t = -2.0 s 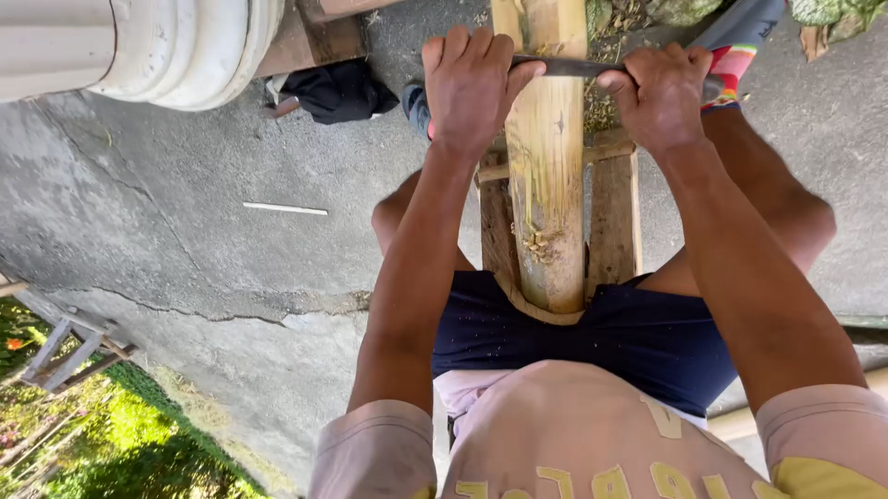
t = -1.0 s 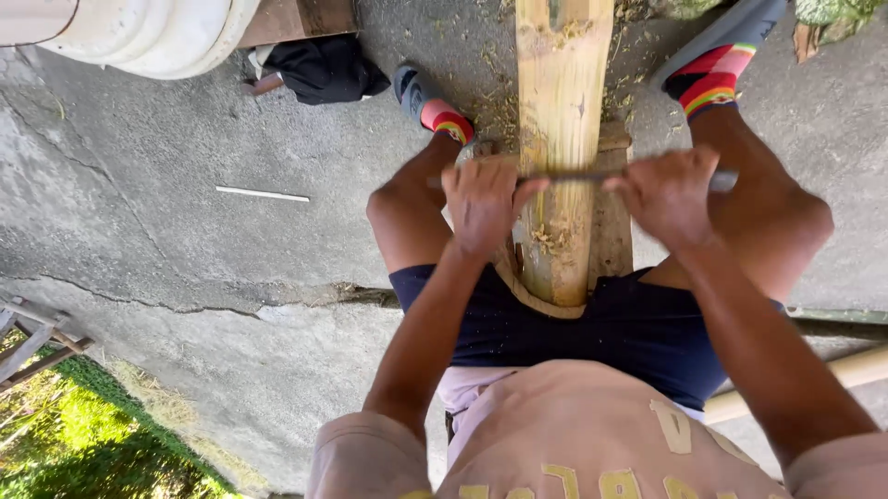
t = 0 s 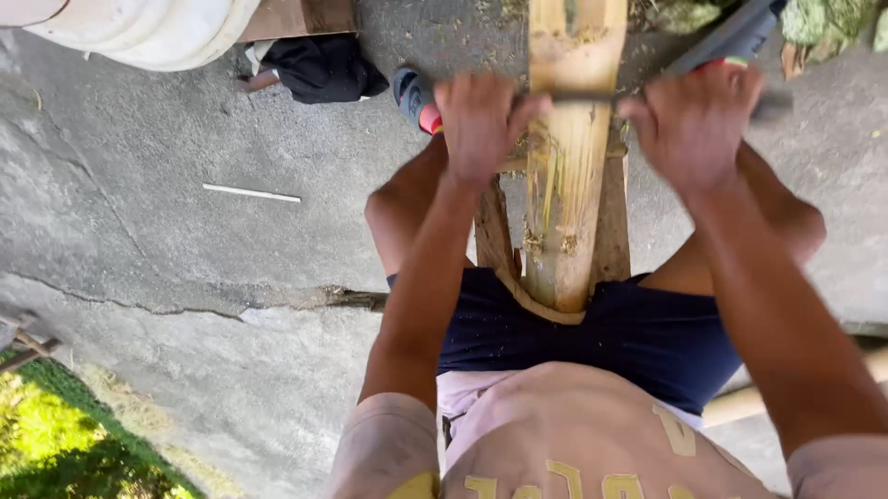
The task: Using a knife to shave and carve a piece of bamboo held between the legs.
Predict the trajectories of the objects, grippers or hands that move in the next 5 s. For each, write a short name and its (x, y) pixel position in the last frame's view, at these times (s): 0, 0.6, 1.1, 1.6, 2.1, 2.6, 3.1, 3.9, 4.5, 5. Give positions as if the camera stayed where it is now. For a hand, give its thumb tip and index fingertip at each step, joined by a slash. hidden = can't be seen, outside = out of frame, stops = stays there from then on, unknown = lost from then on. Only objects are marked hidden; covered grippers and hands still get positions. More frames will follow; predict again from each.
long dark metal knife: (594, 97) (596, 49) (594, 159) (602, 67) (607, 11) outside (607, 0) outside (611, 44) outside
left hand: (549, 106)/(510, 103) (554, 58)/(515, 48) (555, 164)/(515, 159) (552, 54)/(501, 64) outside/(488, 11) outside/(506, 9) (546, 11)/(497, 29) outside/(489, 16) (551, 43)/(507, 55) (547, 8)/(498, 24)
right hand: (630, 111)/(666, 126) (641, 73)/(679, 82) (616, 170)/(656, 180) (632, 67)/(678, 83) (633, 47)/(675, 61) (653, 16)/(689, 27) outside/(694, 12) outside (641, 42)/(695, 57) (634, 7)/(689, 22)

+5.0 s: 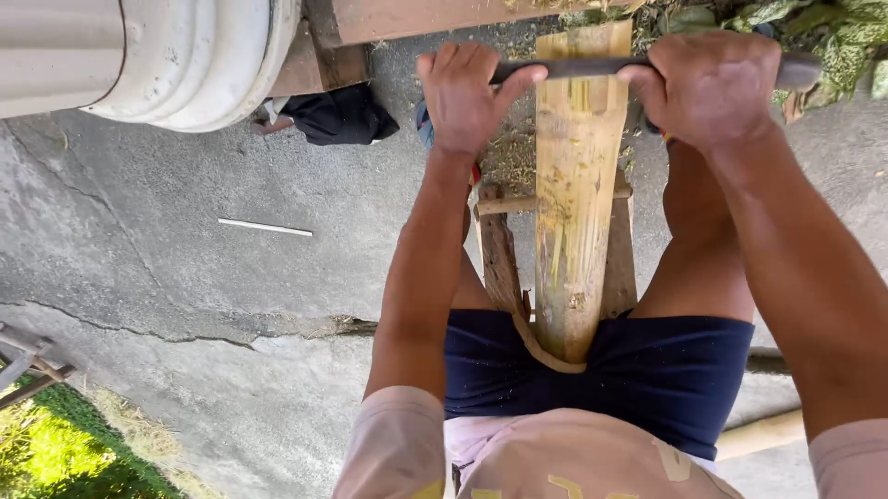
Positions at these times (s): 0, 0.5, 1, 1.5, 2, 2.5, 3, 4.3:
long dark metal knife: (597, 67) (606, 133) (598, 52) (601, 109) (595, 55) (603, 108) (592, 70) (610, 82)
left hand: (541, 95)/(496, 100) (561, 127)/(513, 124) (557, 63)/(500, 68) (566, 94)/(514, 94) (572, 56)/(515, 51) (588, 95)/(534, 83) (552, 72)/(497, 75) (568, 87)/(515, 75)
right hand: (623, 91)/(677, 103) (638, 127)/(681, 143) (626, 75)/(662, 97) (635, 100)/(665, 120) (628, 80)/(650, 105) (632, 114)/(656, 125) (636, 86)/(665, 101) (655, 102)/(705, 124)

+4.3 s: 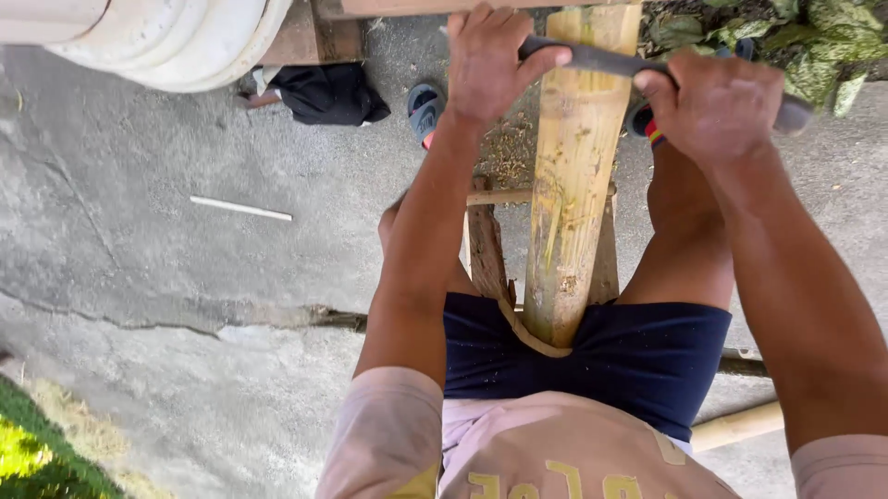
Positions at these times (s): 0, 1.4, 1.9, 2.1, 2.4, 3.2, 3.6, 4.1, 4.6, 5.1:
long dark metal knife: (608, 62) (599, 93) (602, 80) (598, 25) (591, 86) (597, 109) (593, 95) (596, 44) (594, 63) (591, 66)
left hand: (572, 59)/(521, 50) (508, 76)/(497, 87) (505, 81)/(496, 82) (497, 52)/(490, 53) (491, 73)/(485, 76) (506, 88)/(495, 101) (515, 76)/(490, 93) (498, 51)/(488, 59) (496, 40)/(484, 62) (492, 50)/(483, 56)
right hand: (647, 87)/(689, 111) (667, 67)/(695, 82) (687, 59)/(694, 74) (668, 68)/(685, 49) (667, 65)/(690, 85) (668, 71)/(693, 98) (663, 74)/(692, 99) (669, 47)/(682, 40) (687, 46)/(695, 77) (669, 48)/(679, 64)

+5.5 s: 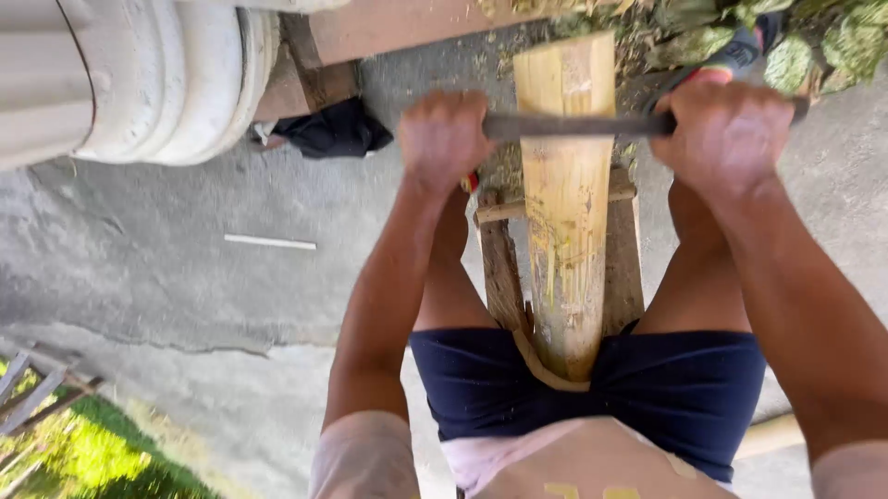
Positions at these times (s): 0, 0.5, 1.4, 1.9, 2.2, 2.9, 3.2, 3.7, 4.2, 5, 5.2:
long dark metal knife: (583, 126) (586, 38) (588, 33) (583, 54) (578, 74) (581, 96) (575, 51) (579, 54) (574, 100) (580, 66) (585, 171)
left hand: (475, 95)/(467, 112) (464, 48)/(464, 46) (466, 41)/(462, 41) (464, 53)/(462, 51) (472, 68)/(464, 74) (479, 68)/(468, 81) (460, 30)/(454, 35) (465, 35)/(461, 36) (476, 67)/(469, 68) (479, 35)/(468, 43) (489, 161)/(487, 164)
right hand: (691, 96)/(688, 119) (667, 49)/(683, 54) (671, 24)/(681, 21) (657, 47)/(670, 45) (667, 62)/(670, 77) (666, 77)/(670, 110) (665, 39)/(666, 65) (661, 39)/(670, 68) (647, 103)/(643, 108) (654, 64)/(653, 75) (658, 150)/(669, 172)

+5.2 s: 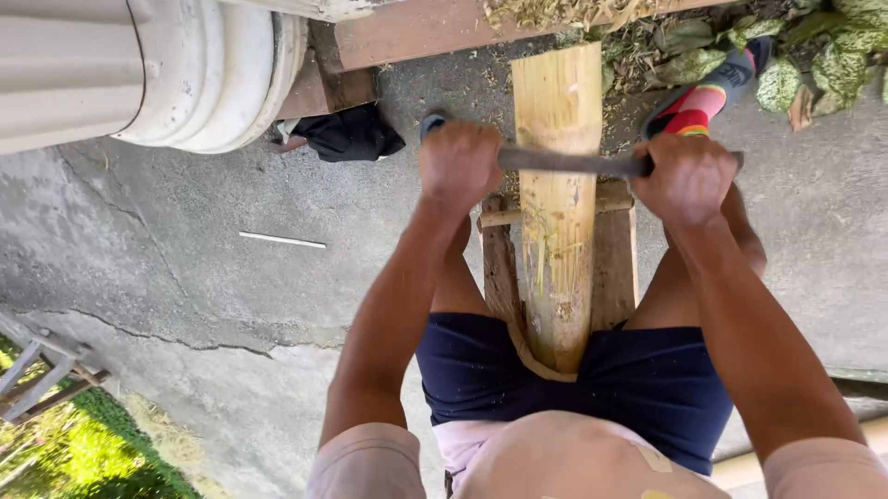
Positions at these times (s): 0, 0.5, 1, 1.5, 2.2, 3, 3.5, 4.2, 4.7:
long dark metal knife: (574, 162) (583, 199) (584, 227) (585, 202) (584, 149) (576, 110) (577, 91) (569, 90) (578, 87)
left hand: (486, 149)/(485, 152) (498, 198)/(493, 199) (497, 225)/(490, 222) (493, 192)/(488, 193) (487, 134)/(480, 142) (489, 112)/(480, 104) (530, 93)/(492, 77) (531, 90)/(499, 67) (551, 75)/(532, 38)
right hand: (643, 145)/(653, 166) (658, 178)/(666, 193) (658, 199)/(672, 225) (671, 174)/(685, 203) (666, 112)/(692, 152) (596, 124)/(638, 111) (608, 96)/(638, 110) (604, 121)/(634, 142) (608, 124)/(633, 148)

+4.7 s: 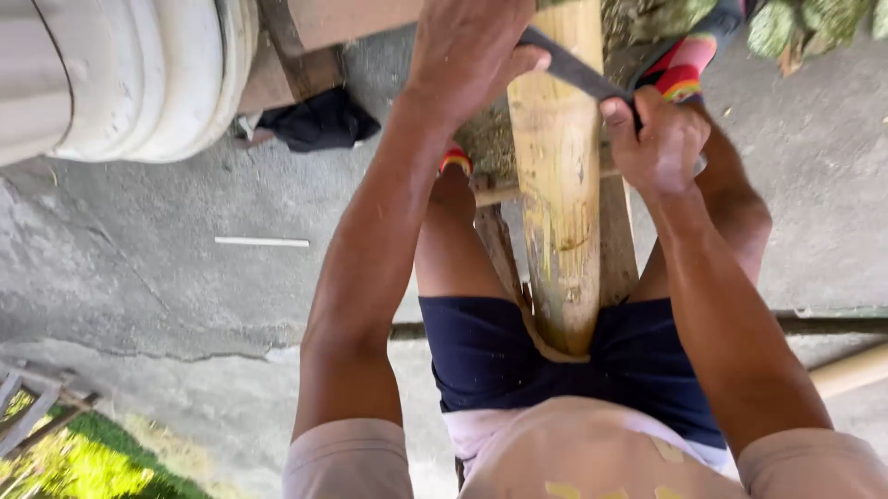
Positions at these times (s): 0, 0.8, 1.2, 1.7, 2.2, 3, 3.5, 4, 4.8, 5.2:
long dark metal knife: (577, 73) (583, 92) (589, 65) (588, 70) (582, 75) (587, 76) (592, 84) (579, 95) (568, 74) (580, 107)
left hand: (549, 64)/(524, 21) (556, 64)/(530, 32) (559, 48)/(536, 25) (555, 52)/(530, 25) (555, 56)/(529, 28) (558, 67)/(536, 30) (566, 55)/(547, 38) (552, 90)/(535, 49) (536, 67)/(497, 42) (538, 103)/(502, 82)
right hand: (610, 111)/(636, 135) (608, 108)/(635, 133) (616, 116)/(636, 141) (612, 113)/(633, 131) (605, 115)/(632, 139) (608, 114)/(626, 131) (607, 119)/(625, 141) (607, 126)/(620, 151) (608, 110)/(643, 139) (624, 104)/(670, 128)

